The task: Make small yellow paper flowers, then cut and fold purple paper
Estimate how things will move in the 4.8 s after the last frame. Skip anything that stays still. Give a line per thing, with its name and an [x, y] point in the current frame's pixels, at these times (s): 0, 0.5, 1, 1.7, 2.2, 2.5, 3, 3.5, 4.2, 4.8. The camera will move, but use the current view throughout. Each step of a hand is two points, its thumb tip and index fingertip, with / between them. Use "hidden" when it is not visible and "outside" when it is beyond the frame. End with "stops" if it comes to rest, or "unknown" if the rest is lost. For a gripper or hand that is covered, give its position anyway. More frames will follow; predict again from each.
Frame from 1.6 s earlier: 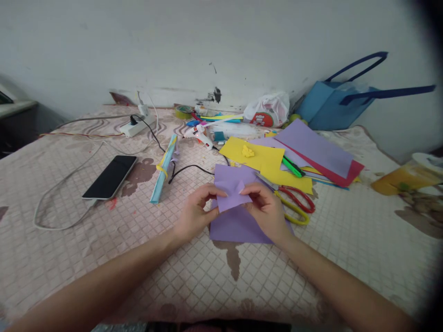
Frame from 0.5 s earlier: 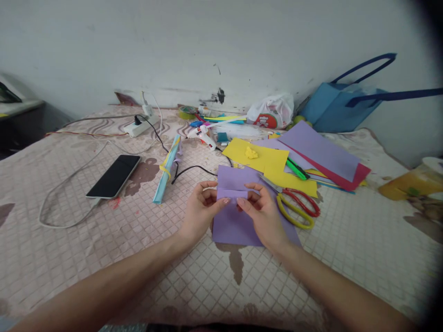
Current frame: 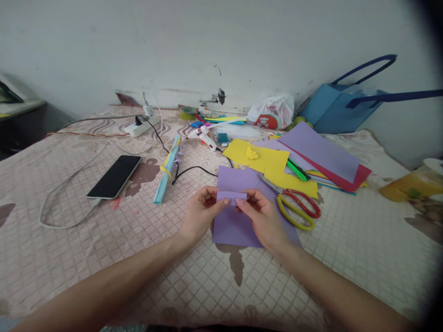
left hand: [231, 201]/[223, 197] [231, 201]/[221, 199] [230, 202]/[221, 199] [231, 204]/[222, 200] [231, 204]/[222, 200] [235, 208]/[230, 205] [235, 208]/[225, 210] [232, 203]/[226, 207] [230, 204]/[228, 211] [229, 201]/[222, 208]
right hand: [239, 200]/[239, 197] [238, 201]/[239, 199] [238, 201]/[239, 199] [239, 199]/[240, 203] [238, 200]/[240, 203] [237, 201]/[239, 205] [231, 210]/[233, 214] [233, 210]/[241, 217] [235, 210]/[235, 214] [236, 207]/[241, 218]

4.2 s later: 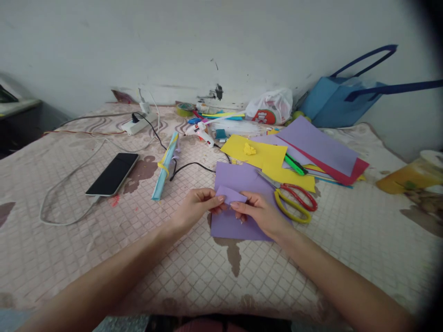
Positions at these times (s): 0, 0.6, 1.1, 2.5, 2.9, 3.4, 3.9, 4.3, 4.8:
small purple paper square: [230, 196] [229, 200] [224, 202] [228, 212] [230, 223] [231, 203] [233, 200] [229, 198] [229, 199]
left hand: [226, 198]/[225, 205] [225, 195]/[219, 203] [221, 190]/[219, 198] [229, 206]/[219, 212] [230, 203]/[221, 215] [233, 209]/[223, 216] [231, 206]/[234, 202] [234, 207]/[232, 206] [223, 196]/[225, 192]
right hand: [232, 204]/[232, 208] [233, 201]/[238, 212] [232, 202]/[238, 217] [230, 208]/[239, 215] [230, 205]/[238, 217] [231, 201]/[241, 211] [233, 204]/[242, 213] [225, 211]/[233, 212] [237, 200]/[235, 183]

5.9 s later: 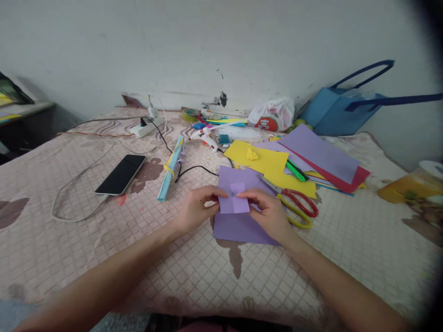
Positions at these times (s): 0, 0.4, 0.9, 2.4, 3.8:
left hand: [220, 205]/[228, 198] [225, 204]/[228, 200] [222, 209]/[229, 199] [232, 201]/[226, 192] [232, 202]/[225, 193]
right hand: [245, 205]/[237, 197] [243, 206]/[241, 199] [242, 207]/[239, 200] [236, 199]/[238, 199] [235, 200]/[237, 202]

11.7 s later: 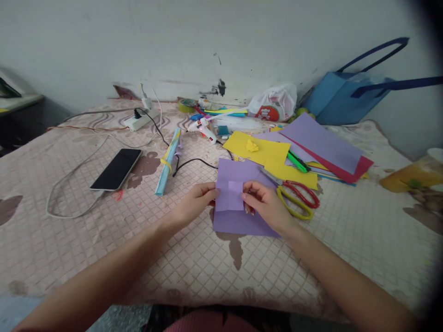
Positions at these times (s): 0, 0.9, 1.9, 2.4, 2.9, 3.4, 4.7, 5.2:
left hand: [224, 192]/[224, 200] [224, 194]/[227, 182] [231, 199]/[228, 183] [227, 195]/[222, 185] [231, 202]/[221, 188] [231, 202]/[225, 188] [231, 204]/[225, 184] [230, 201]/[222, 182]
right hand: [241, 194]/[242, 195] [251, 190]/[243, 191] [236, 198]/[234, 189] [238, 196]/[236, 188] [236, 198]/[234, 189] [235, 199]/[233, 191] [233, 204]/[233, 191] [232, 204]/[232, 189]

